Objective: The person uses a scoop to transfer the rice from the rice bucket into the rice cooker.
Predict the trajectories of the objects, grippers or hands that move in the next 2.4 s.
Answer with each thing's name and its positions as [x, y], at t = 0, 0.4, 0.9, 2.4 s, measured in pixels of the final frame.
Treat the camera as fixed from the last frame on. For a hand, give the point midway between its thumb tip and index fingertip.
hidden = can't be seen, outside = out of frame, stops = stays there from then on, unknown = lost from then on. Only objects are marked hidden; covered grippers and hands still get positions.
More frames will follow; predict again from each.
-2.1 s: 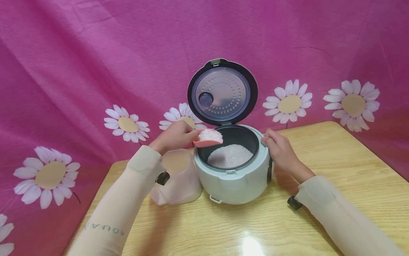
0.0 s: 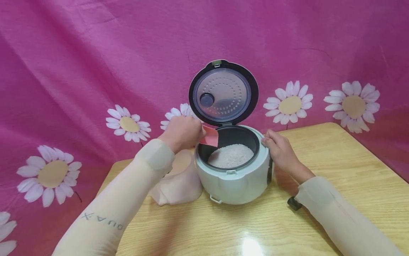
small pink plastic scoop: [209, 136] [193, 136] [177, 138] [167, 170]
left hand: [201, 134] [183, 134] [164, 136] [163, 167]

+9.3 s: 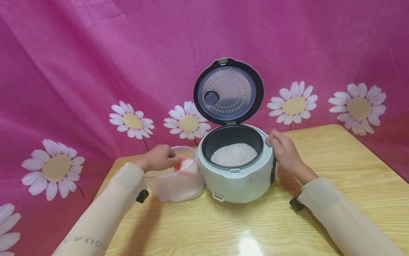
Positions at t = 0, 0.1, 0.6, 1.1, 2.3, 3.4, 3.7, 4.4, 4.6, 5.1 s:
small pink plastic scoop: [183, 164] [182, 164] [180, 161] [178, 158] [184, 141] [209, 132] [210, 131] [206, 127] [202, 127] [185, 133]
left hand: [180, 163] [178, 162] [173, 160] [168, 157] [172, 142] [197, 131] [199, 128] [196, 125] [191, 125] [174, 132]

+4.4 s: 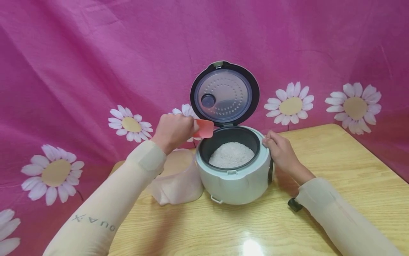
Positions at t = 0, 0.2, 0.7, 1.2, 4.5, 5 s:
small pink plastic scoop: [203, 129] [199, 129] [183, 135] [171, 141] hidden [186, 182]
left hand: [193, 127] [188, 127] [171, 134] [160, 140] unknown

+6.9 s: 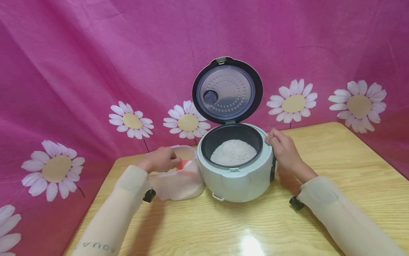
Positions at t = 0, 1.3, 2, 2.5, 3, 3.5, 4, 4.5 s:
small pink plastic scoop: [185, 166] [175, 155] [190, 138] [211, 137] [217, 133] [216, 133] [199, 130] [173, 131]
left hand: [179, 163] [164, 155] [178, 140] [200, 135] [207, 130] [207, 128] [188, 129] [159, 131]

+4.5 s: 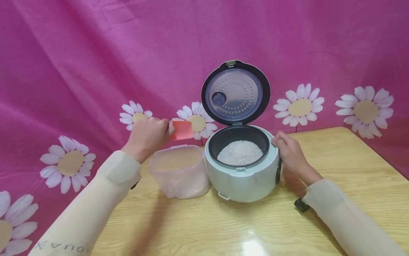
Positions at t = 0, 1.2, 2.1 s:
small pink plastic scoop: [182, 130] [134, 162] [143, 181]
left hand: [169, 130] [127, 164] [141, 184]

